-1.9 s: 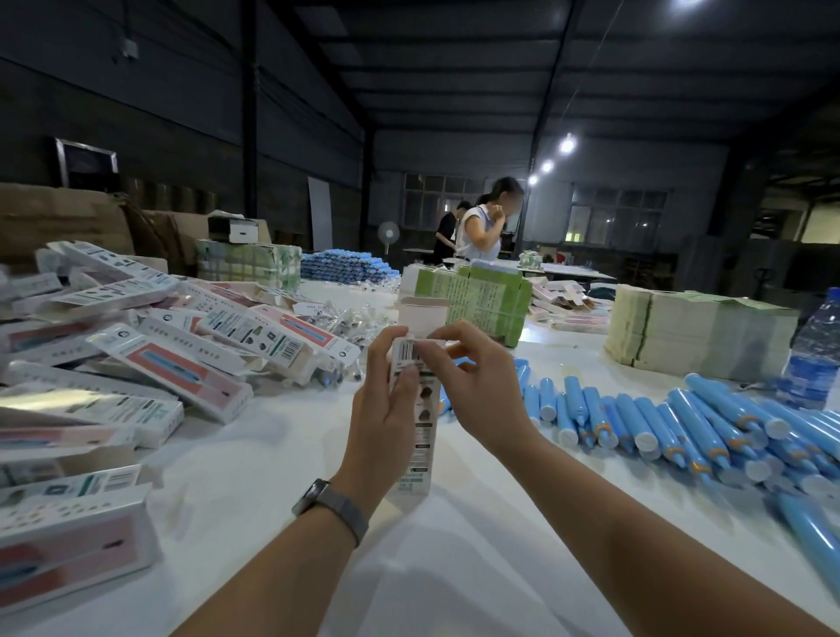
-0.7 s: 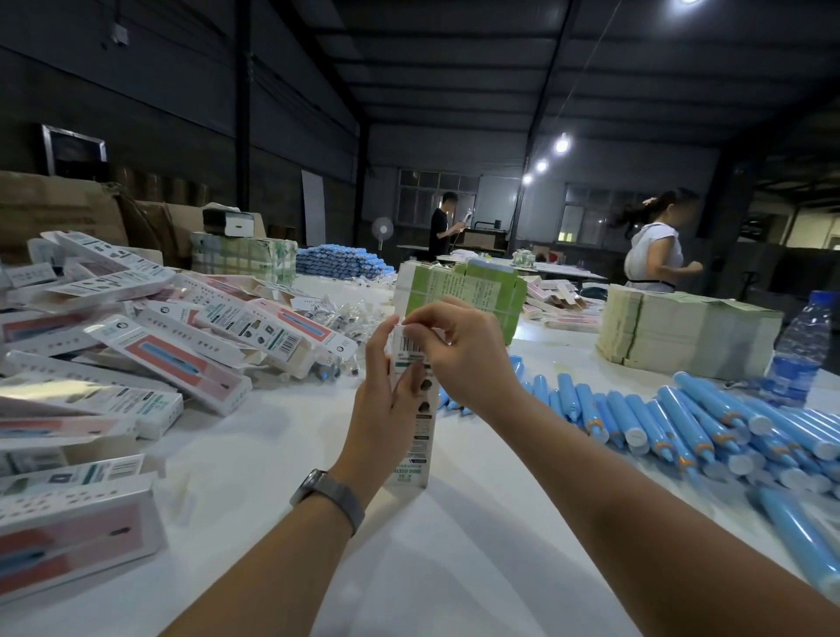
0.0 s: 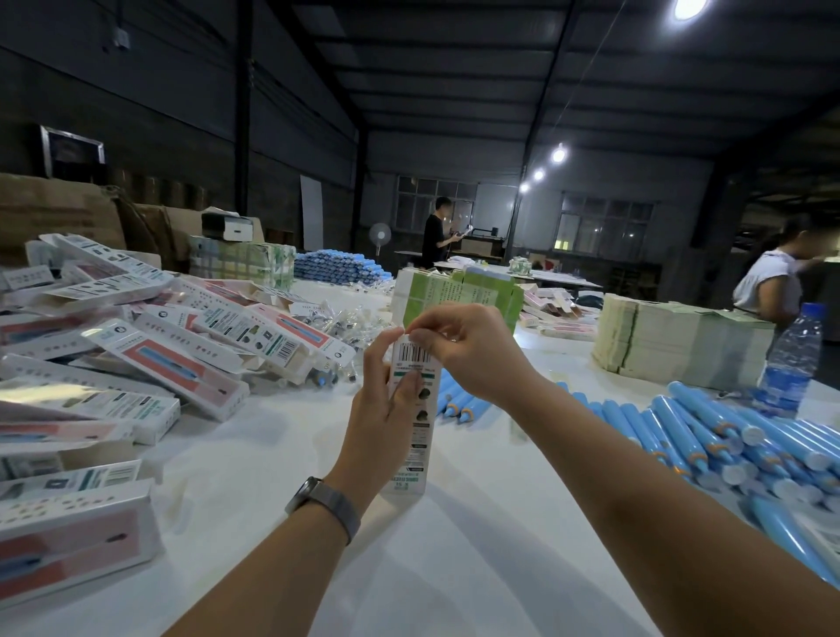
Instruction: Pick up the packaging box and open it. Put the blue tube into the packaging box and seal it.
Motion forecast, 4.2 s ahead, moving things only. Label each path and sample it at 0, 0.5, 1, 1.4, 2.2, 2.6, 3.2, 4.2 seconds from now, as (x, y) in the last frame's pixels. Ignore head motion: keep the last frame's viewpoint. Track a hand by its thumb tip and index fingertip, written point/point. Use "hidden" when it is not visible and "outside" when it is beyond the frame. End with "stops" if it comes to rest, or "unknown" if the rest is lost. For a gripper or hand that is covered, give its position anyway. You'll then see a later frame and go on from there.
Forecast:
white and pink packaging box: (411, 412) (408, 413) (408, 414) (449, 413) outside hidden hidden hidden
white and pink packaging box: (168, 368) (168, 368) (168, 368) (168, 368) (168, 368) (168, 368) (145, 355) (431, 310)
left hand: (413, 370)/(409, 328) (413, 367)/(405, 330) (398, 382)/(404, 328) (401, 389)/(403, 326) (402, 398)/(419, 374) (403, 413)/(423, 398) (233, 384)/(239, 350) (419, 325)/(404, 291)
right hand: (413, 330)/(405, 333) (424, 343)/(412, 328) (392, 364)/(410, 328) (438, 358)/(463, 307) outside (437, 475)/(441, 441) (400, 463)/(393, 446) (392, 442)/(417, 394)

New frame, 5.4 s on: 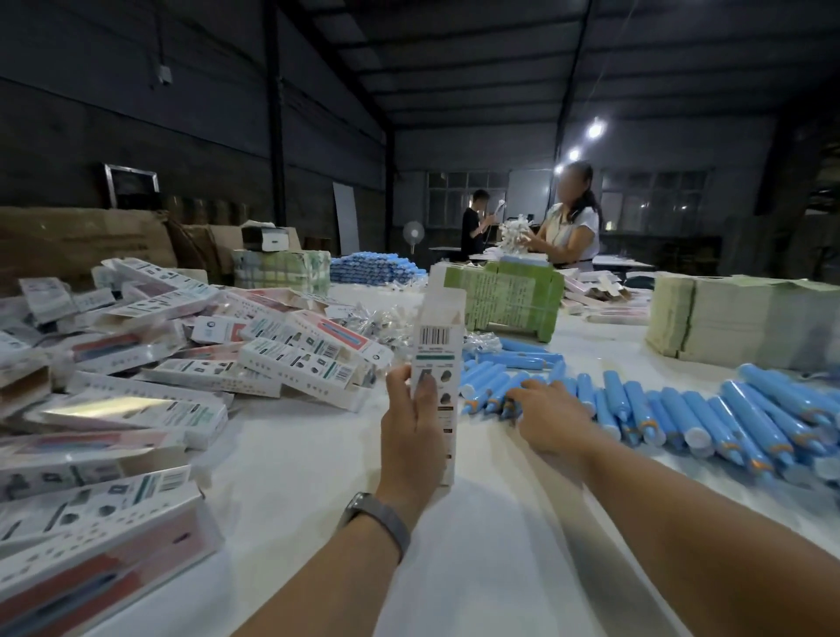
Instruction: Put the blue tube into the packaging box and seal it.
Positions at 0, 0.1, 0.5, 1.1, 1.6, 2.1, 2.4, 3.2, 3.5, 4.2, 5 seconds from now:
white and pink packaging box: (437, 387) (427, 379) (410, 361) (410, 359) (363, 354) (347, 336) (348, 342) (403, 348) (426, 370) (443, 400) (424, 418)
blue tube: hidden (529, 393) (489, 333) (427, 310) (402, 341) hidden hidden hidden hidden hidden hidden
small clear accessory packet: hidden hidden hidden hidden hidden hidden (435, 349) (437, 318) hidden hidden hidden
left hand: (427, 374)/(428, 374) (420, 372)/(421, 376) (419, 375)/(400, 370) (428, 378)/(405, 373) (405, 368)/(383, 367) (391, 368)/(375, 365) (387, 368)/(371, 365) (432, 379)/(414, 373) (450, 378)/(440, 357) (430, 359)/(439, 331) (441, 358)/(422, 311)
right hand: (525, 412)/(511, 401) (518, 402)/(510, 396) (503, 301)/(501, 306) (436, 292)/(441, 275) (403, 312)/(390, 323) (436, 375)/(440, 369) (434, 363)/(431, 364) (438, 313)/(439, 302) (455, 334)/(456, 292) (459, 356)/(454, 331) (455, 342)/(438, 337)

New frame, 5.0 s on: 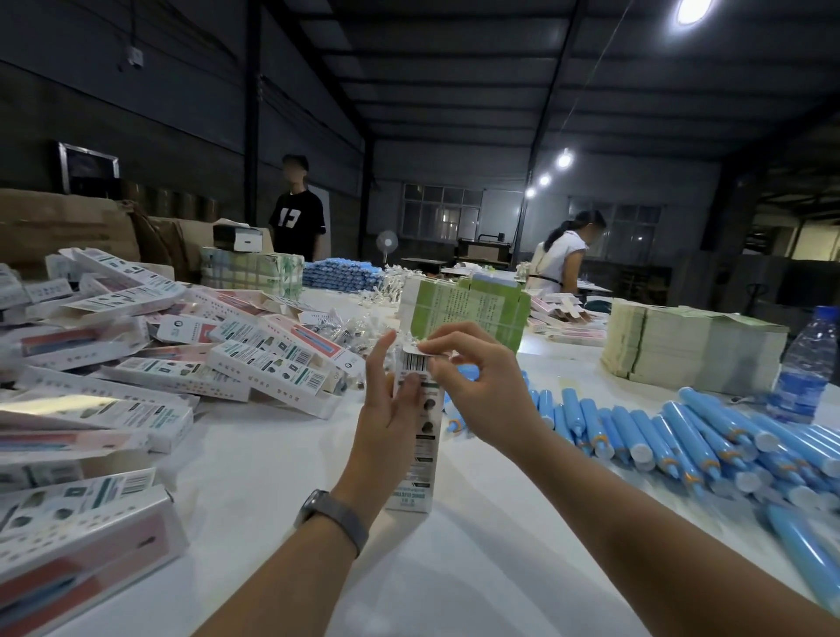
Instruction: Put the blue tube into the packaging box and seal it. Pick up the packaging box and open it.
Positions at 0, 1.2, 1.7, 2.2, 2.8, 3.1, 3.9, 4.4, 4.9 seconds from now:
white and pink packaging box: (416, 428) (421, 433) (422, 430) (421, 431) (417, 432) (427, 432) outside hidden hidden
left hand: (419, 371)/(403, 326) (427, 377)/(419, 337) (426, 378)/(419, 336) (429, 379)/(415, 334) (418, 378)/(413, 349) (403, 373)/(420, 343) unknown
right hand: (433, 357)/(417, 352) (415, 352)/(406, 347) (417, 343)/(409, 345) (415, 341)/(405, 343) (444, 377)/(415, 330) (413, 387)/(422, 324) outside (737, 507)/(723, 467) (409, 473)/(402, 462)

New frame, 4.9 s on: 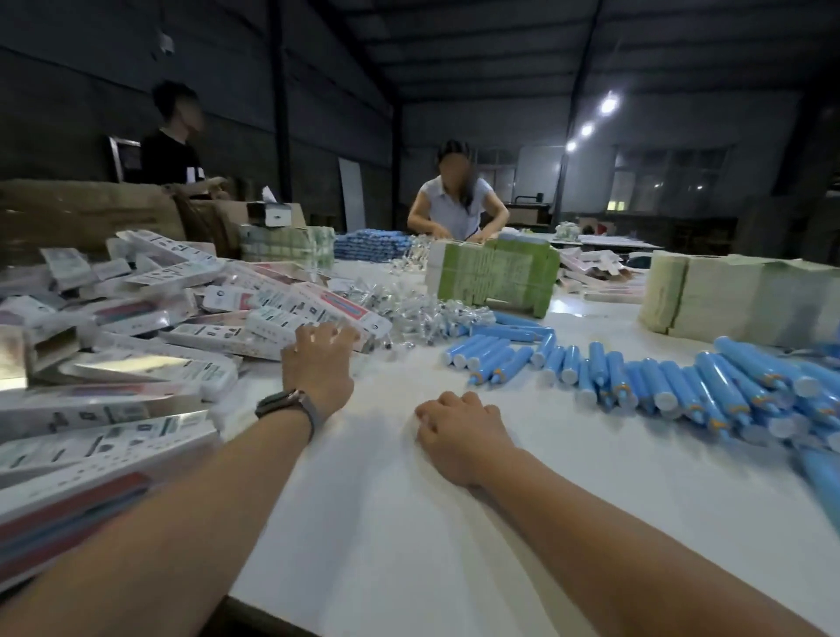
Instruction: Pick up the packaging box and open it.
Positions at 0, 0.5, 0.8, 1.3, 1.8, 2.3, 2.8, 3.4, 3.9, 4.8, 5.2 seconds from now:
white and pink packaging box: (291, 331) (306, 308) (425, 323) (414, 341) (400, 312) (398, 320) (390, 318) (378, 319) (323, 309) (329, 308) (393, 328)
blue tube: hidden hidden hidden hidden (489, 366) (491, 280) (451, 236) hidden hidden hidden hidden
small clear accessory packet: hidden hidden hidden hidden hidden hidden hidden hidden hidden (404, 266) (436, 267)
left hand: (334, 370)/(352, 334) (348, 342)/(344, 316) (417, 304)/(418, 300) (427, 321)/(404, 281) (441, 327)/(397, 308) (436, 333)/(389, 304) (433, 329)/(381, 303) (435, 332)/(390, 304) (370, 312)/(323, 294) (363, 320)/(322, 295) (424, 339)/(389, 305)
right hand: (424, 418)/(419, 411) (416, 416)/(413, 404) (420, 406)/(432, 382) (504, 395)/(483, 362) (496, 376)/(489, 366) (522, 239)/(516, 243) (497, 185)/(497, 177) (408, 292)/(413, 284) (422, 272)/(417, 262) (404, 265)/(413, 242) (428, 269)/(438, 246)

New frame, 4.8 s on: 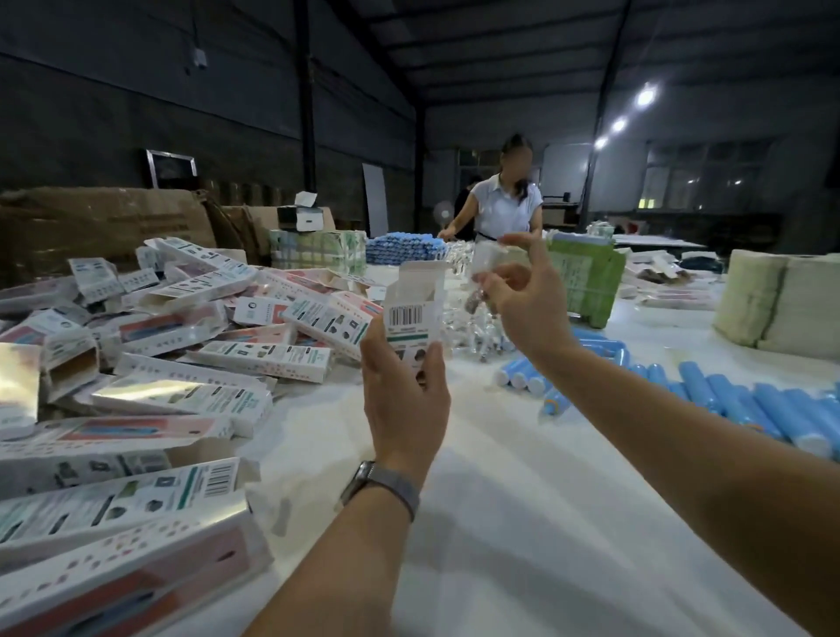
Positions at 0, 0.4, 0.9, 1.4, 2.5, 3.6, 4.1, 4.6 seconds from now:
white and pink packaging box: (411, 335) (500, 363) (524, 371) (568, 406) (561, 429) (575, 431) (581, 429) (560, 424)
small clear accessory packet: (482, 273) (546, 276) hidden hidden hidden hidden hidden hidden
left hand: (432, 341)/(384, 310) (518, 368)/(470, 323) (538, 373)/(496, 321) (541, 355)/(533, 304) (559, 353)/(526, 294) (568, 362)/(558, 310) (597, 377)/(563, 300) (570, 391)/(533, 312)
right hand: (481, 272)/(495, 243) (534, 278)/(550, 247) (555, 327)/(554, 310) (550, 319)/(568, 259) (559, 334)/(542, 307) (554, 324)/(538, 318) (560, 313)/(546, 311) (549, 321)/(533, 291)

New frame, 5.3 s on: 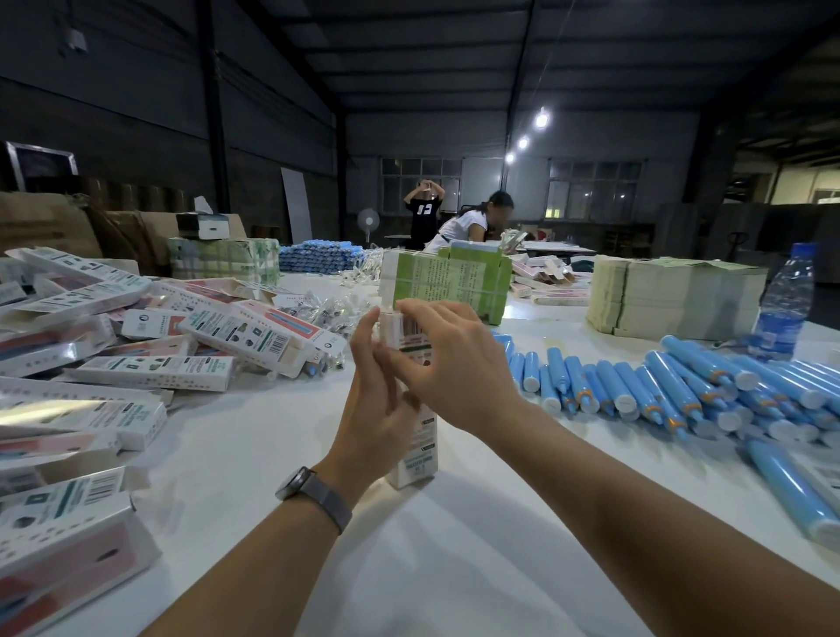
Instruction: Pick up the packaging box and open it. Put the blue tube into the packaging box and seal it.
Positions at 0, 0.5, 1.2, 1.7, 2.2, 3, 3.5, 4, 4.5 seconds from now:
white and pink packaging box: (409, 398) (744, 454) outside hidden hidden hidden hidden hidden hidden
white and pink packaging box: (155, 372) (155, 372) (155, 372) (155, 372) (145, 364) (404, 323) (473, 351) (428, 354) (431, 360)
left hand: (415, 388)/(384, 309) (387, 390)/(381, 332) (412, 395)/(430, 361) (338, 401)/(349, 372) (197, 378)/(203, 349) (390, 313)/(361, 296) (461, 405)/(446, 371) (442, 379)/(430, 357) (444, 379)/(436, 359)
right hand: (383, 345)/(397, 299) (646, 367)/(654, 370) (660, 430)/(656, 414) (398, 427)/(401, 403) (385, 427)/(386, 406) (393, 401)/(429, 350) (452, 376)/(477, 346) (525, 379)/(517, 351) (553, 384)/(545, 365)

